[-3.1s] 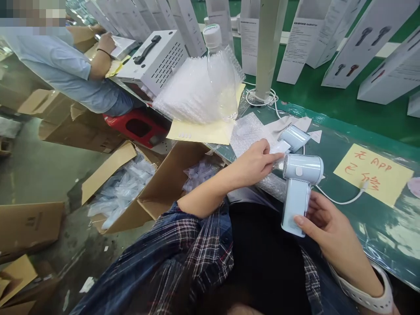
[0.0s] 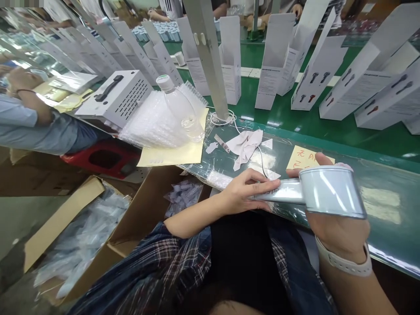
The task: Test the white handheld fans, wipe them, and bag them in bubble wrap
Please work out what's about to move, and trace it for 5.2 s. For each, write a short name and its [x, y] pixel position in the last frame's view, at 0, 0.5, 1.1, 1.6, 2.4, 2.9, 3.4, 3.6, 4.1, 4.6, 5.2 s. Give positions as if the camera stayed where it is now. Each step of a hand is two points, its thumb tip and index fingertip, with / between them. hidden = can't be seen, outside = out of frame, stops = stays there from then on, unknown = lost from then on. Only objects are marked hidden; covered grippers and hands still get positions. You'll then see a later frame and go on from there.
pale blue-white handheld fan: [313, 192] [314, 180] hidden hidden [350, 184] [301, 177] [303, 180] [316, 199] [305, 182] [390, 33] [357, 49]
bubble wrap bag: hidden hidden hidden [151, 114] [246, 154] [251, 159] [292, 139] [306, 185] [300, 186] [388, 27] [356, 46]
left hand: [272, 212]/[280, 185] [282, 231]/[264, 194] [258, 178]/[255, 172] [172, 124]/[164, 117] [278, 148]/[277, 150] [280, 162]/[285, 154] [293, 180]/[320, 171] [325, 157]/[365, 126] [306, 160]/[318, 154] [286, 157]/[293, 151] [288, 162]/[297, 152]
right hand: [346, 184]/[309, 154] [325, 165]/[305, 168] unknown

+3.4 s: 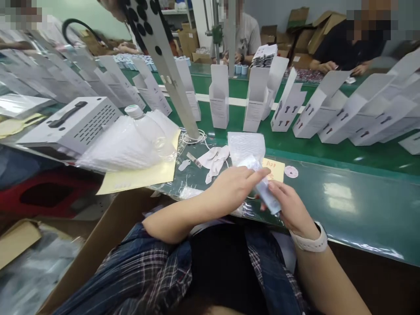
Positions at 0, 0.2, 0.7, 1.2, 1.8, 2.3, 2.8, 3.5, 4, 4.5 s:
pale blue-white handheld fan: [261, 183] [261, 194] [260, 183] [292, 79] [278, 87] [295, 87] [282, 89] hidden hidden hidden
bubble wrap bag: [247, 151] [251, 185] [255, 188] [291, 79] [278, 87] [295, 87] [282, 89] hidden hidden hidden
left hand: [252, 184]/[269, 174] [256, 162]/[270, 140] [256, 167]/[264, 161] [250, 166]/[255, 161] [252, 170]/[258, 161] [256, 172]/[259, 161] [275, 119]/[279, 95] [274, 203]/[286, 197] [254, 195]/[258, 196] [256, 245]/[242, 267]
right hand: [265, 182]/[253, 188] [253, 231]/[247, 196] [261, 173]/[258, 166] [297, 86]/[310, 69] [288, 94]/[284, 90] [299, 80]/[302, 77] [277, 83]/[286, 75] [294, 97]/[294, 92] [284, 105]/[291, 100] unknown

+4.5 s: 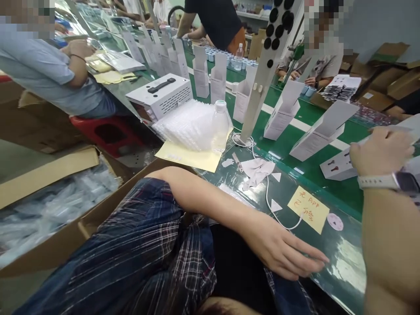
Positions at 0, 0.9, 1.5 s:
left hand: [294, 281]/[279, 296] [230, 166]/[233, 160] [265, 186]/[271, 173]

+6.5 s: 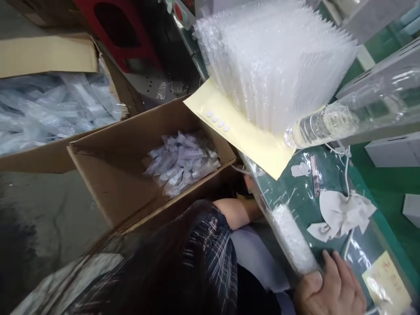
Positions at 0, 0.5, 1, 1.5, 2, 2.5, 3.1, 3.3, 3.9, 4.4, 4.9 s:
yellow sheet of white stickers: hidden hidden [243, 166] [234, 165] [206, 218] hidden hidden hidden outside outside outside
right hand: [312, 272]/[331, 252] [319, 263]/[323, 243] [319, 265]/[331, 249] outside [239, 282]/[270, 244] outside unknown

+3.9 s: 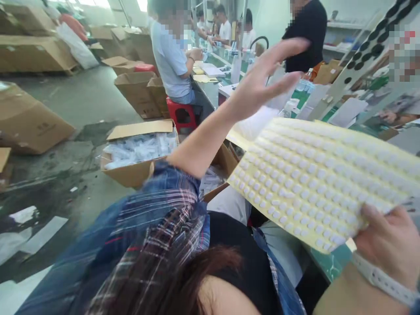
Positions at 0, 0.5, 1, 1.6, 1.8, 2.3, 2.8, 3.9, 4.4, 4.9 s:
yellow sheet of white stickers: [318, 182] [335, 233] [333, 232] [331, 220] [322, 212] [311, 203] [314, 204] [319, 191] [322, 184] [294, 189]
left hand: [296, 89]/[293, 98] [302, 176]/[306, 181] [324, 181]/[321, 187] [315, 176]/[306, 170] [307, 171]/[297, 166] [299, 168]/[294, 162] [302, 170]/[300, 165] [303, 158]/[293, 153] [298, 155]/[291, 151] [284, 164]/[281, 159]
right hand: [351, 201]/[363, 187] [392, 255]/[391, 247] [384, 238]/[362, 223] [375, 239]/[361, 222] [358, 222]/[356, 216] [356, 214]/[346, 205] [386, 205]/[377, 210] [343, 236]/[332, 237] unknown

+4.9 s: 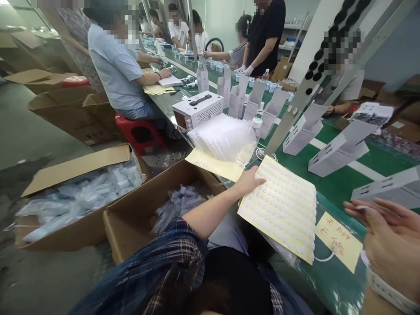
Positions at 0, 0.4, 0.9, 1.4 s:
left hand: [266, 181]/[262, 175] [260, 189]/[261, 172] [252, 159]/[242, 135] [247, 159]/[243, 140]
right hand: [349, 194]/[360, 192] [317, 110]/[321, 109] [295, 107]/[312, 105] [296, 108]/[296, 103]

